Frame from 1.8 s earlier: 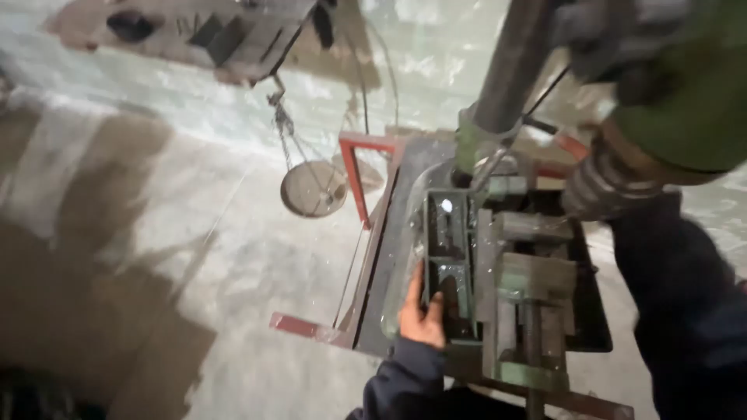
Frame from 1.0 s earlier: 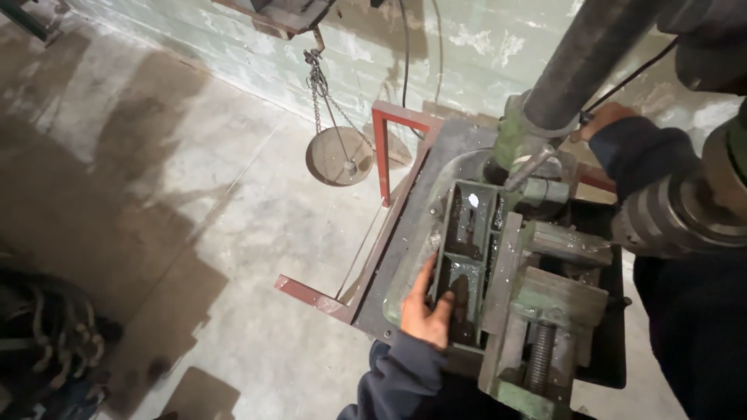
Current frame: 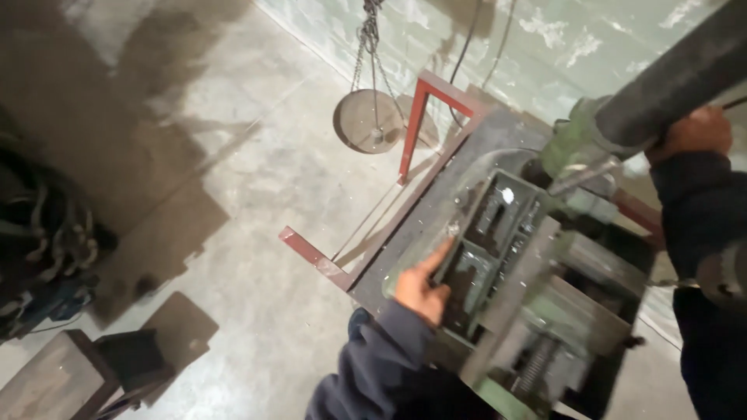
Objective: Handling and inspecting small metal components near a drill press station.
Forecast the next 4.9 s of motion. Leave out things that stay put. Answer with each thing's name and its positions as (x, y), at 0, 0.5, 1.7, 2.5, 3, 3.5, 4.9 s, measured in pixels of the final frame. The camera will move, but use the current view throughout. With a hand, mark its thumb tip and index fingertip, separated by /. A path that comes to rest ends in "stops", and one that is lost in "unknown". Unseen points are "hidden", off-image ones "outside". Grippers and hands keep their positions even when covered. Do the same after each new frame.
drill press table with green vise: (537, 286) (454, 215) (418, 205) stops
steel drill chuck: (724, 278) (724, 278) (724, 278) (618, 259) (610, 256) (619, 253) (647, 268)
T-handle chuck key: hidden hidden (451, 335) (587, 323) (579, 300) (586, 313) hidden
left hand: (442, 295)/(449, 242) (385, 168)/(411, 146) (453, 350)/(457, 333) (565, 317)/(609, 322) (571, 299)/(602, 275) (579, 313)/(606, 331) (461, 315)/(459, 281)
right hand: (644, 129)/(662, 109) (649, 264)/(669, 254) (461, 327)/(450, 330) (637, 341)/(641, 264) (631, 302)/(679, 243) (642, 321)/(639, 253) (603, 342)/(632, 275)

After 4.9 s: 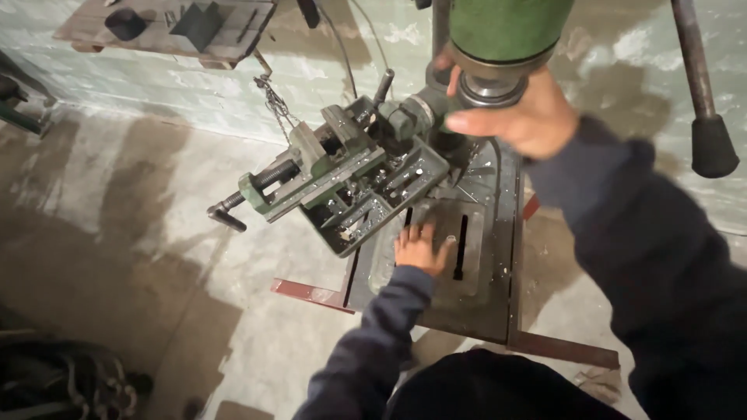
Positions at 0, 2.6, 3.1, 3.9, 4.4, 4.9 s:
steel drill chuck: (488, 96) hidden hidden (525, 117) stops
round black tin: (125, 23) (162, 14) (202, 18) (352, 140) (474, 195) (453, 196)
small rectangular metal parts box: (196, 24) (196, 24) (215, 15) (385, 191) (506, 215) (472, 215)
left hand: (448, 246)/(432, 221) (176, 23)/(181, 21) (217, 22)/(207, 22) (350, 191)/(350, 190) (482, 219)/(480, 217) (458, 216)/(455, 205)

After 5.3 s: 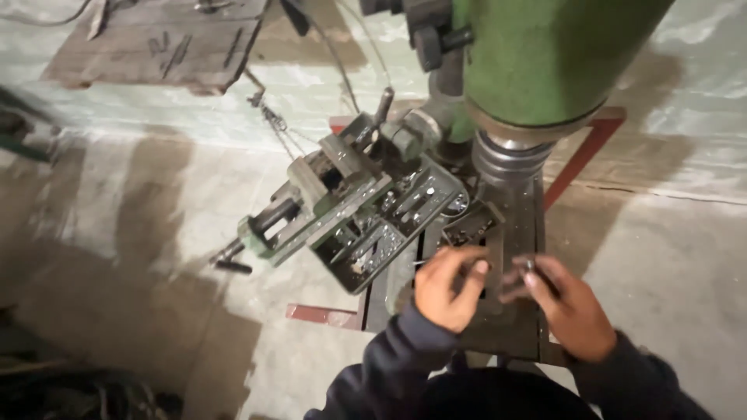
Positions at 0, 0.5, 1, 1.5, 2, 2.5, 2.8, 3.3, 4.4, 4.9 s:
steel drill chuck: (509, 161) (509, 161) (519, 147) (508, 136) (552, 121) (514, 120) (538, 104) (531, 109) (526, 110) (526, 104)
short steel drill bit: (525, 268) (516, 182) (516, 176) (517, 169) (524, 166) (534, 175) (540, 180) (524, 157) hidden (507, 161)
left hand: (481, 261)/(479, 249) (483, 217)/(449, 173) (620, 138)/(575, 76) (593, 115)/(579, 60) (653, 146)/(676, 87) (642, 98)/(582, 45) (664, 129)/(668, 17) (624, 102)/(645, 34) (591, 138)/(576, 44) (577, 142)/(597, 87)
right hand: (531, 280)/(518, 265) (521, 180)/(495, 168) (519, 178)/(502, 170) (516, 173)/(502, 172) (531, 165)/(514, 162) (536, 163)/(519, 149) (547, 156)/(513, 165) (531, 157)/(510, 161) (524, 167)/(504, 139) (524, 168)/(502, 144)

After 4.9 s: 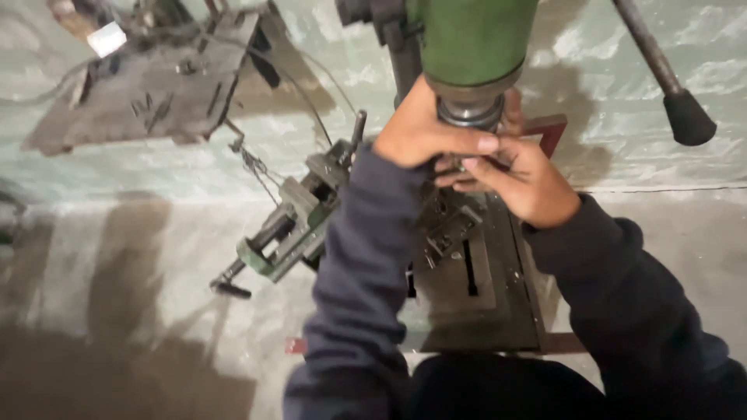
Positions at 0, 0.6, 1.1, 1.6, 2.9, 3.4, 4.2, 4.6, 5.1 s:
steel drill chuck: (469, 121) (475, 122) (468, 128) (466, 146) (524, 139) (524, 139) (504, 120) (501, 116) (496, 125)
T-handle chuck key: (427, 259) (427, 259) (427, 259) (427, 259) (442, 301) (494, 276) (533, 158) (532, 153) (528, 153)
short steel drill bit: (459, 166) (469, 169) (464, 170) (462, 179) hidden hidden (494, 159) stops
left hand: (502, 135)/(509, 94) (522, 119)/(523, 78) (525, 108)/(518, 57) (484, 130)/(512, 86) (447, 306)/(433, 288) (461, 288)/(449, 264) (520, 178)/(475, 79) (523, 166)/(474, 77) (528, 162)/(498, 88)
right hand: (474, 170)/(453, 153) (483, 163)/(468, 160) (486, 159)/(465, 153) (469, 172)/(448, 167) (451, 303)/(454, 302) (502, 279)/(501, 274) (533, 157)/(536, 139) (520, 155)/(543, 132) (524, 154)/(538, 133)

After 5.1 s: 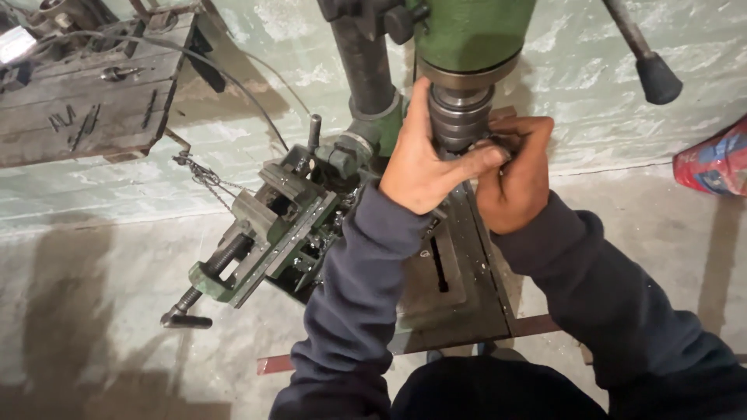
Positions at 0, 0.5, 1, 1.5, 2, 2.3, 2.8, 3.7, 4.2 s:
steel drill chuck: (460, 119) (463, 120) (452, 141) stops
T-handle chuck key: (493, 146) (496, 143) (433, 314) (406, 295) (384, 280) stops
small rectangular metal parts box: (420, 235) (420, 235) (420, 235) (420, 235) (420, 235) (420, 235) (420, 235) (393, 246) (392, 245)
left hand: (499, 155)/(463, 80) (513, 151)/(471, 79) (448, 314)/(438, 303) (398, 285)/(375, 274) (396, 319)/(388, 313) (415, 372)/(413, 371) (429, 335)/(423, 332) (403, 295)/(399, 290) (415, 305)/(412, 302)
right hand: (492, 147)/(504, 125) (495, 141)/(509, 133) (448, 325)/(447, 282) (568, 158)/(560, 150) outside (364, 149)/(356, 138) (409, 231)/(407, 223) (397, 246)/(399, 236) (398, 246)/(400, 234)

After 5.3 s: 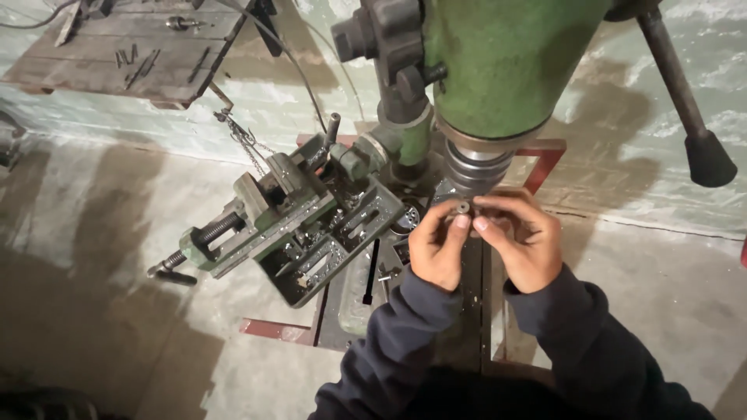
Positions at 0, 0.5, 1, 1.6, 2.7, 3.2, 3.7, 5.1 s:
small round metal bushing: (463, 209) (474, 210) (476, 210) (475, 212) (477, 211) (476, 216) (496, 287) (475, 232)
left hand: (465, 219)/(465, 205) (470, 210)/(481, 199) (470, 206)/(479, 193) (473, 204)/(482, 194) (474, 199)/(483, 193) (472, 208)/(480, 201) (502, 291)/(497, 273) (468, 244)/(476, 237)
right hand: (479, 222)/(479, 200) (484, 212)/(474, 199) (485, 210)/(474, 198) (483, 209)/(471, 202) (485, 204)/(472, 203) (485, 213)/(473, 212) (496, 290)/(500, 266) (482, 240)/(475, 223)

